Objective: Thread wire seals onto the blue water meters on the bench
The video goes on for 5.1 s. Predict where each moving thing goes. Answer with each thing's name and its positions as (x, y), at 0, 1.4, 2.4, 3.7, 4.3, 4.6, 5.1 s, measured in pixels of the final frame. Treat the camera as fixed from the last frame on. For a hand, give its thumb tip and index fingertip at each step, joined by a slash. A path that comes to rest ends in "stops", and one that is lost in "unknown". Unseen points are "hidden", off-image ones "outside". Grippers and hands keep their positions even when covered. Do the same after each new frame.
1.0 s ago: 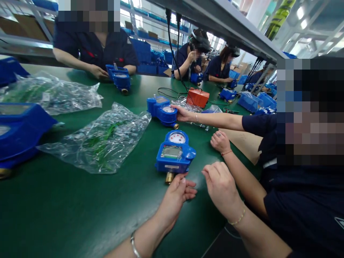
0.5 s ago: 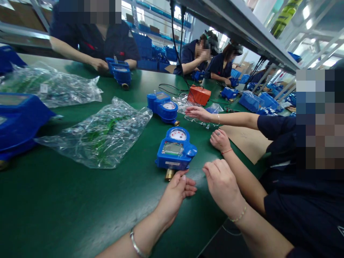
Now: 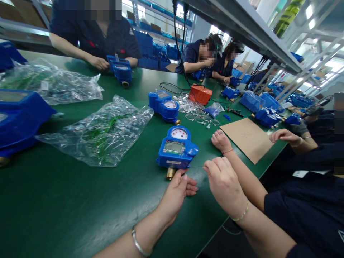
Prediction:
wire seal with green wire: (200, 168) (201, 181) (196, 182) (191, 186) (202, 183) stops
left hand: (190, 176)/(190, 171) (187, 212)/(186, 219) (186, 173)/(185, 174) (181, 172)/(192, 169) (192, 186)/(194, 190) (191, 187)/(191, 194) (189, 185)/(190, 192)
right hand: (207, 169)/(205, 171) (204, 185)/(200, 178) (201, 193)/(196, 182) (194, 190)/(191, 193) (201, 189)/(206, 182) (202, 189)/(206, 180) (204, 187)/(206, 179)

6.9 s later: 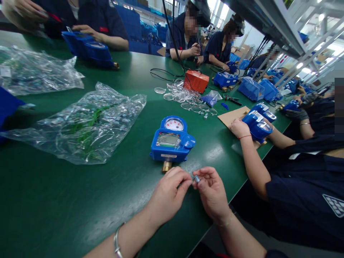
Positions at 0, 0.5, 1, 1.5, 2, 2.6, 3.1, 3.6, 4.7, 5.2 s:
wire seal with green wire: (196, 178) (193, 182) (194, 181) (192, 181) (192, 181) (192, 180) (190, 187) (188, 183) (184, 181) (183, 178)
left hand: (190, 180)/(193, 186) (194, 182)/(194, 183) (193, 179)/(196, 187) (189, 177)/(191, 184) (189, 177)/(192, 186) (190, 178)/(194, 187) (189, 177)/(189, 196) (187, 177)/(188, 190) (182, 174)/(184, 184) (182, 172)/(184, 182)
right hand: (199, 183)/(202, 173) (193, 188)/(199, 170) (193, 184)/(189, 190) (192, 188)/(186, 182) (193, 186)/(189, 186) (194, 181)/(193, 194) (193, 188)/(193, 197) (191, 181)/(191, 196) (186, 185)/(183, 183) (186, 178)/(183, 191)

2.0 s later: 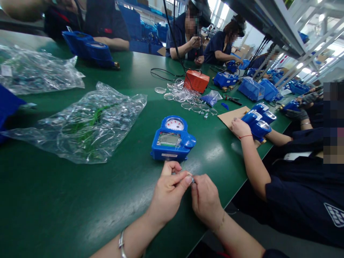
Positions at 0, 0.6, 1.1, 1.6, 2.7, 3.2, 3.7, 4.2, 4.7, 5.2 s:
wire seal with green wire: (193, 181) (193, 179) (191, 186) (189, 182) (186, 180) (184, 178) (184, 179) (184, 175) (180, 173) (179, 169)
left hand: (190, 177)/(193, 186) (191, 177)/(194, 187) (190, 176)/(189, 195) (188, 177)/(188, 189) (183, 173)/(185, 184) (182, 171)/(184, 181) (181, 170)/(185, 180) (181, 169)/(182, 181) (178, 168)/(182, 177) (160, 161)/(168, 180)
right hand: (193, 186)/(189, 185) (194, 180)/(193, 193) (194, 187)/(194, 196) (191, 181)/(192, 195) (187, 184)/(184, 183) (187, 178)/(184, 191) (186, 181)/(186, 181) (187, 180)/(185, 180) (183, 173)/(184, 180) (191, 160)/(189, 168)

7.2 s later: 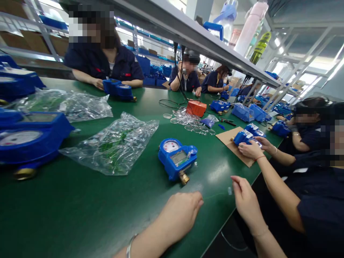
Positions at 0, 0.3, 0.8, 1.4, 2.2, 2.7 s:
wire seal with green wire: (230, 191) (191, 202) (181, 178) stops
left hand: (201, 202)/(200, 211) (190, 204)/(192, 212) (158, 178)/(164, 180) (161, 181)/(168, 184) stops
right hand: (234, 184)/(231, 178) (195, 207)/(190, 202) (182, 177)/(182, 176) (179, 180)/(178, 181) stops

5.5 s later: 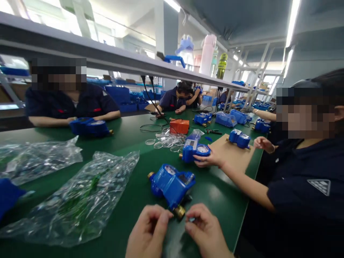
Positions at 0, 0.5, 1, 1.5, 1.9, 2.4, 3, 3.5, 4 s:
wire seal with green wire: (191, 220) (197, 206) (189, 212) (188, 214) (187, 220) (186, 227) (188, 230) stops
left hand: (166, 216)/(167, 226) (179, 222)/(184, 221) (181, 228)/(188, 224) (182, 228)/(187, 222) (182, 230)/(188, 228) (184, 232)/(186, 232) (186, 240)/(191, 230) (184, 236)/(191, 226) (184, 235)/(191, 227)
right hand: (188, 226)/(187, 220) (199, 212)/(200, 207) (190, 219)/(191, 206) (190, 221)/(190, 208) (190, 226)/(188, 214) (187, 237)/(185, 222) (188, 238)/(192, 225) (190, 231)/(191, 244) (190, 239)/(188, 242)

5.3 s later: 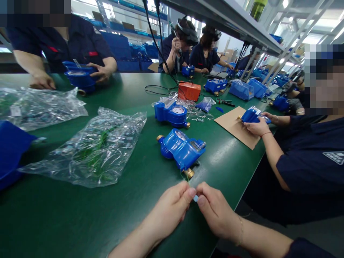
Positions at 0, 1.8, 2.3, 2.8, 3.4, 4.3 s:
wire seal with green wire: (196, 198) (178, 186) (177, 187) (176, 189) (179, 187) (178, 183)
right hand: (198, 195)/(197, 203) (183, 191)/(181, 186) unknown

